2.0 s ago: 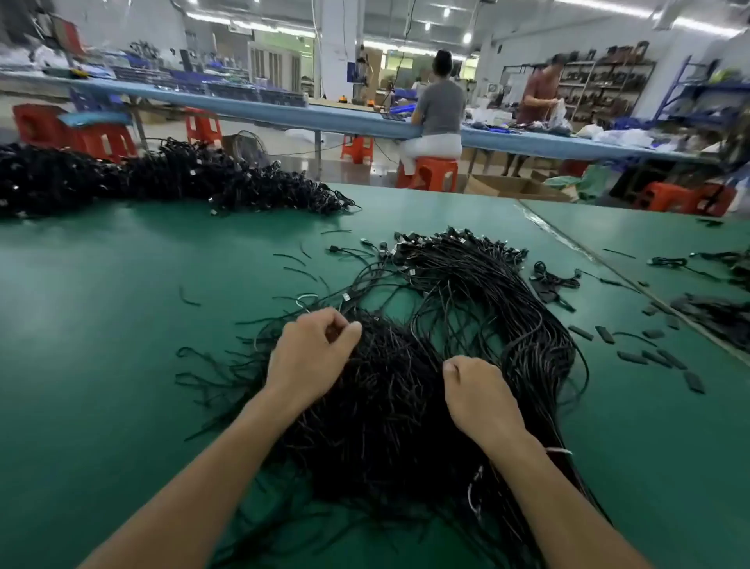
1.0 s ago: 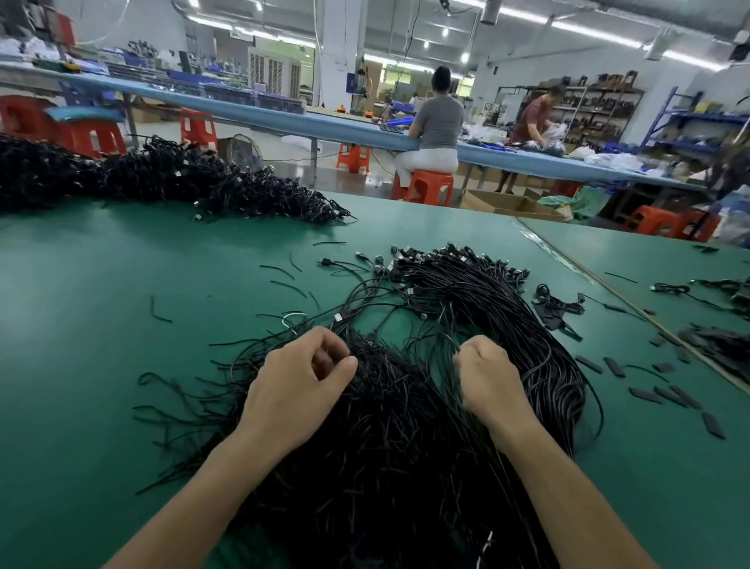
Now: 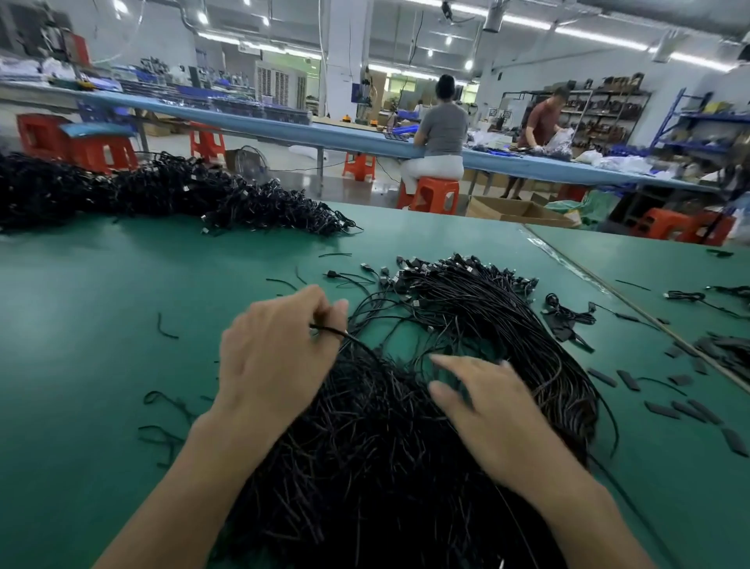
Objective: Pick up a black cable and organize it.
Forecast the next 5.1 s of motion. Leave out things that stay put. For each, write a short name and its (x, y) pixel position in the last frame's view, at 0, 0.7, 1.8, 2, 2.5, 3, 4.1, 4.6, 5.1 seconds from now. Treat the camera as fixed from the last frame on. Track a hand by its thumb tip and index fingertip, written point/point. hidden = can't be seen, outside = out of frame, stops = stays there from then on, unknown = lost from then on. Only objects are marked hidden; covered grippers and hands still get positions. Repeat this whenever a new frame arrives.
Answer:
black USB cable: (346, 336) (368, 426) (350, 395) (326, 365) (385, 422) (325, 399) (356, 389) (312, 340) (318, 344)
left hand: (343, 298)/(325, 332) (406, 353)/(407, 434) (358, 310)/(410, 333) (313, 296)/(355, 292) (396, 375)/(401, 451) (334, 320)/(377, 330) (363, 354)/(366, 400) (308, 307)/(310, 374) (312, 309)/(322, 375)
right hand: (423, 376)/(420, 351) (392, 360)/(385, 379) (388, 358)/(386, 395) (341, 388)/(334, 406) (385, 402)/(397, 412) (367, 406)/(363, 436) (357, 377)/(370, 377) (385, 367)/(413, 408) (392, 430)/(405, 448)

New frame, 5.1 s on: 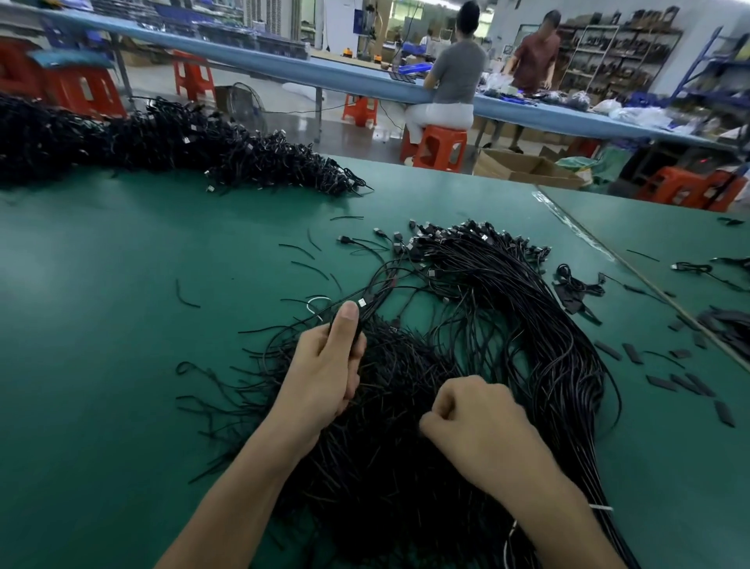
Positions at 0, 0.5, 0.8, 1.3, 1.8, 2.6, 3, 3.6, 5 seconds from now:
black USB cable: (356, 332) (402, 372) (412, 371) (388, 346) (388, 392) (404, 409) (401, 416) (404, 384) (409, 333)
black twist tie: hidden (453, 328) (386, 340) (398, 360) hidden hidden hidden hidden (414, 341)
left hand: (350, 296)/(361, 362) (406, 334)/(418, 400) (416, 333)/(443, 332) (366, 299)/(429, 325) (402, 320)/(379, 398) (444, 454)/(414, 442) (439, 439)/(409, 441) (428, 347)/(430, 385) (408, 333)/(440, 331)
right hand: (422, 409)/(434, 426) (464, 326)/(483, 322) (433, 341)/(427, 340) (402, 363)/(403, 368) (389, 386)/(390, 386) (400, 396)/(387, 380) (396, 401)/(400, 399) (438, 347)/(431, 355) (416, 339)/(406, 346)

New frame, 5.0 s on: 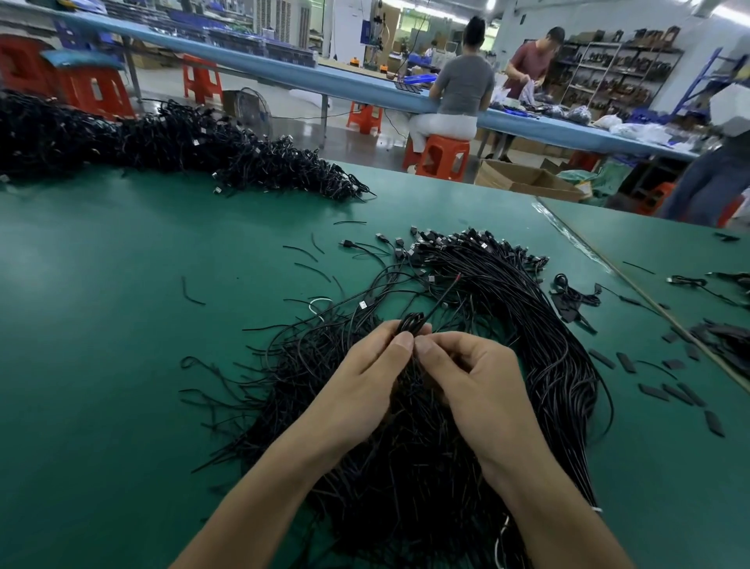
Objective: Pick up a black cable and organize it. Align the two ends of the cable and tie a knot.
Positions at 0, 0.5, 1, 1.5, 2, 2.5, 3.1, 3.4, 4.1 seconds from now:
black USB cable: (409, 332) (405, 329) (402, 326) (404, 340) (401, 336) (404, 339) (414, 327) (412, 329) (444, 364)
black twist tie: (414, 340) (415, 337) (405, 338) (407, 345) (409, 340) (409, 344) (416, 336) (416, 334) (444, 354)
left hand: (408, 332)/(438, 331) (408, 334)/(432, 325) (400, 328)/(440, 323) (407, 340)/(410, 359) (401, 331)/(417, 348) (408, 334)/(413, 356) (410, 338)/(408, 327) (403, 330)/(420, 323) (411, 357)/(448, 349)
right hand: (415, 338)/(406, 345) (414, 337)/(412, 347) (399, 359)/(400, 335) (419, 343)/(415, 344) (422, 346)/(418, 333) (419, 337)/(422, 343) (417, 329)/(410, 338) (416, 333)/(409, 347) (441, 342)/(434, 358)

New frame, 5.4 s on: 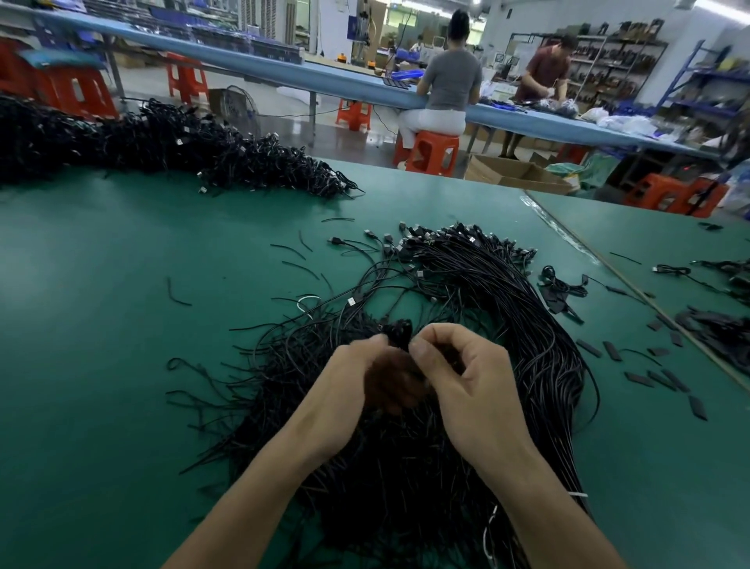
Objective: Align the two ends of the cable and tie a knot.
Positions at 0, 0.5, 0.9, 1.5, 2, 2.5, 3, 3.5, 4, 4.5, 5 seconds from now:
black USB cable: (400, 340) (331, 312) (256, 293) (260, 309) (264, 325) stops
black USB cable: hidden hidden (440, 351) (460, 310) (371, 321) (363, 345) (414, 340) (345, 359) (362, 363) (379, 352) (338, 360)
black twist tie: (405, 348) (328, 321) (257, 298) hidden hidden hidden hidden hidden hidden hidden hidden
left hand: (383, 326)/(427, 383) (353, 322)/(353, 320) (266, 293)/(249, 282) (319, 299)/(324, 291) (333, 261)/(353, 271) (372, 327)/(344, 344) (400, 347)/(368, 390) (336, 287)/(379, 300) (391, 316)/(374, 377) (387, 315)/(411, 322) (354, 279)/(371, 322)
right hand: (412, 340)/(405, 351) (431, 347)/(424, 350) (440, 350)/(448, 365) (467, 293)/(448, 315) (422, 335)/(435, 383) (454, 363)/(447, 339) (440, 328)/(432, 338) (372, 393)/(392, 427) (395, 323)/(393, 340) (381, 364)/(400, 398) (395, 353)/(380, 366)

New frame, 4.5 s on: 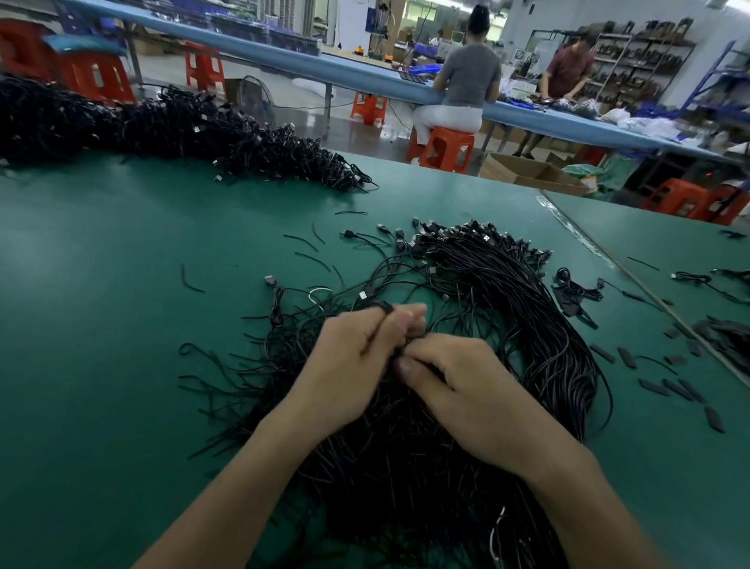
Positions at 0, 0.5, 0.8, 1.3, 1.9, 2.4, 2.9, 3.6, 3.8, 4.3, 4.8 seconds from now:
black USB cable: (393, 346) (351, 352) (379, 345) (408, 385) (382, 372) (342, 315) (340, 321) (374, 331) (383, 333) (371, 323) (372, 386)
black twist tie: hidden hidden hidden hidden hidden hidden (413, 351) (344, 302) (339, 315) (325, 314) hidden
left hand: (402, 309)/(426, 317) (372, 271)/(388, 315) (379, 301)/(405, 318) (428, 342)/(386, 398) (398, 317)/(439, 374) (332, 266)/(363, 349) (322, 273)/(354, 342) (353, 280)/(409, 282) (369, 287)/(417, 300) (346, 272)/(396, 337) (391, 337)/(380, 370)
right hand: (395, 359)/(412, 393) (409, 348)/(393, 361) (388, 389)/(406, 423) (416, 371)/(432, 371) (390, 341)/(404, 344) (394, 394)/(420, 407) (414, 342)/(415, 360) (395, 322)/(389, 325) (395, 326)/(385, 322) (387, 337)/(383, 344) (392, 364)/(381, 360)

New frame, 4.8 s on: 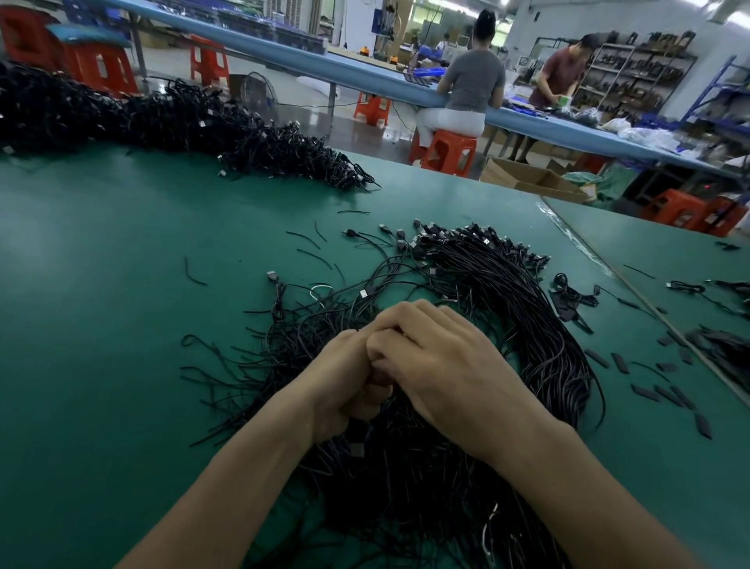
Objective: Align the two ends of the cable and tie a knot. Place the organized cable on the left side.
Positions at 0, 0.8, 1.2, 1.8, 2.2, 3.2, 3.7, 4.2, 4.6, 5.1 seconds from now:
black USB cable: (373, 381) (392, 376) (384, 371) (385, 324) (413, 307) (416, 324) (398, 328) (419, 327) (409, 335) (303, 265)
black twist tie: hidden hidden hidden (388, 335) (416, 313) (419, 334) (398, 336) (423, 337) (417, 335) hidden
left hand: (392, 334)/(381, 365) (421, 419)/(411, 406) (414, 402)/(409, 391) (392, 290)/(385, 335) (415, 312)/(414, 292) (439, 351)/(409, 318) (369, 303)/(388, 285) (437, 344)/(404, 333) (395, 331)/(423, 322) (309, 282)/(318, 265)
right hand: (393, 361)/(383, 356) (386, 370)/(386, 362) (403, 375)/(396, 363) (397, 327)/(393, 338) (417, 313)/(405, 327) (422, 318)/(418, 328) (401, 338)/(397, 339) (427, 326)/(422, 332) (419, 333)/(411, 341) (463, 359)/(473, 373)

